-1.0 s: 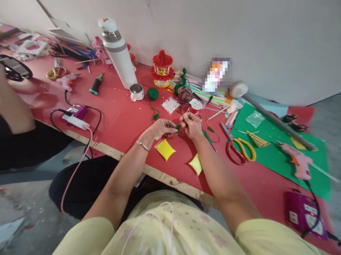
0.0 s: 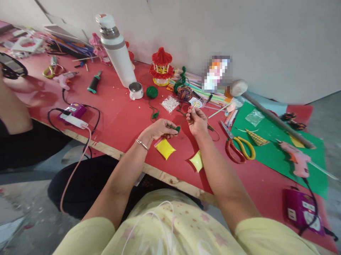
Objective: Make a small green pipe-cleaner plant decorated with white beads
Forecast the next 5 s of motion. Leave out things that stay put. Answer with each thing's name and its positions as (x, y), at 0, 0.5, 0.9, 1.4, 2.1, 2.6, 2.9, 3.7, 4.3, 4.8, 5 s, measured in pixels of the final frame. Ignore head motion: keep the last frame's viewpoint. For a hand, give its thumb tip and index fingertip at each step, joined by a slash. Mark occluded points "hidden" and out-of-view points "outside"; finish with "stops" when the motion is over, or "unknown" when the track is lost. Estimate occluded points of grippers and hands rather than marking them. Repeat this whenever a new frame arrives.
small green yarn craft piece: (177, 129) (174, 116) (166, 111) (164, 111) (175, 115) (178, 114) (177, 114) (180, 111) (173, 116) stops
left hand: (178, 133)/(177, 130) (174, 120)/(175, 114) (171, 113)/(166, 111) (168, 110)/(164, 110) (178, 119)/(176, 119) (179, 119)/(178, 119) (180, 119)/(179, 113) unknown
right hand: (191, 109)/(192, 107) (185, 111)/(183, 113) (177, 119)/(174, 123) (171, 125)/(170, 127) (178, 113)/(177, 114) (182, 111)/(180, 114) (180, 111)/(179, 113) (180, 112)/(177, 114) (170, 120)/(170, 119) (172, 119)/(172, 122) (174, 118)/(172, 120)

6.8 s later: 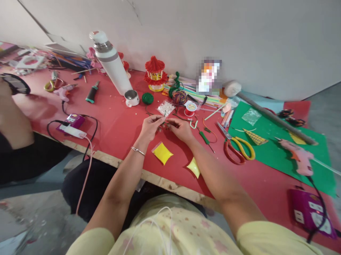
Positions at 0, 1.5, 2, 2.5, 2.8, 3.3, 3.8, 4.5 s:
small green yarn craft piece: (164, 120) (163, 124) (157, 120) (162, 121) (161, 120) (159, 120) (160, 120) (161, 121)
scissors with red and yellow handles: (232, 144) (232, 144) (232, 144) (231, 144) (230, 141) (182, 144) (179, 138) (180, 138)
left hand: (166, 118)/(164, 119) (167, 123)/(165, 125) (163, 122)/(161, 120) (164, 123)/(163, 119) (164, 124)/(163, 117) (164, 120)/(163, 118) (165, 121)/(165, 117) (162, 124)/(165, 118)
right hand: (168, 125)/(166, 120) (168, 125)/(166, 121) (173, 123)/(172, 121) (236, 143)/(237, 136) (232, 150)/(241, 134) (183, 136)/(176, 145) (176, 130)/(172, 142) (177, 130)/(176, 144)

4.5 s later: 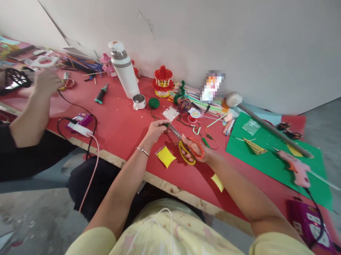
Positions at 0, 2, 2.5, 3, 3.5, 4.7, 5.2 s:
scissors with red and yellow handles: (184, 142) (187, 142) (185, 141) (185, 140) hidden (232, 137) (232, 137)
left hand: (167, 128)/(170, 122) (171, 125)/(171, 129) (169, 125)/(170, 130) (169, 125)/(169, 130) (168, 125)/(168, 131) (168, 122)/(167, 120) (173, 123)/(170, 122)
right hand: (182, 134)/(180, 148) (181, 136)/(186, 145) (179, 141)/(186, 146) (177, 140)/(185, 145) unknown

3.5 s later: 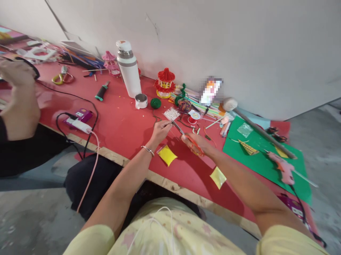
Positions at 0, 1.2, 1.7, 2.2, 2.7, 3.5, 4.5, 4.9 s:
left hand: (171, 125)/(171, 130) (173, 121)/(170, 120) (176, 122)/(173, 122) (172, 122)/(171, 122) (169, 117)/(165, 118) (172, 121)/(168, 117) (174, 123)/(172, 122) (173, 122)/(173, 121)

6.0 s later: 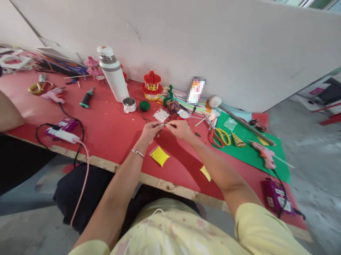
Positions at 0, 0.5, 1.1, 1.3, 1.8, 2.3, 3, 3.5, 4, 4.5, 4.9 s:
small green yarn craft piece: (163, 125) (163, 135) (163, 134) (164, 135) (164, 133) (165, 131) (160, 125) (162, 125) (164, 128) (163, 126) (162, 126)
scissors with red and yellow handles: (217, 133) (217, 133) (216, 133) (216, 133) (180, 150) (179, 147) stops
left hand: (166, 125)/(164, 125) (164, 132)/(166, 130) (165, 131)/(164, 132) (166, 132)/(165, 128) (166, 129)/(165, 127) (166, 127)/(164, 125) (158, 122)/(161, 122) (164, 127)/(160, 124) stops
right hand: (167, 125)/(168, 130) (185, 128)/(184, 126) (215, 138)/(220, 130) (209, 135)/(214, 127) (177, 138)/(170, 151) (178, 134)/(169, 147) (174, 140)/(172, 147) (172, 145)/(172, 147) (176, 144)/(172, 145) (179, 138)/(170, 145) (177, 138)/(170, 146)

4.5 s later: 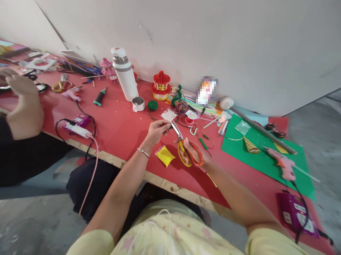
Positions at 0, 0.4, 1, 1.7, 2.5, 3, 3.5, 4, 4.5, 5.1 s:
scissors with red and yellow handles: (185, 145) (185, 145) (185, 144) (181, 142) (182, 143) (182, 143) (201, 132) (229, 137) stops
left hand: (172, 124)/(171, 124) (172, 124)/(171, 124) (170, 124)/(170, 124) (168, 125)/(170, 124) (167, 125)/(170, 125) (167, 125)/(170, 125) (170, 124)/(170, 124) (172, 125)/(170, 124) (165, 120)/(166, 119) (172, 124)/(170, 131)
right hand: (185, 139)/(176, 146) (184, 139)/(175, 147) (182, 137)/(177, 146) (179, 136)/(177, 146) (178, 137)/(176, 145) (177, 137)/(177, 144) (193, 133)/(200, 127) (185, 127)/(186, 124) (174, 126)/(171, 124) (176, 123)/(174, 124)

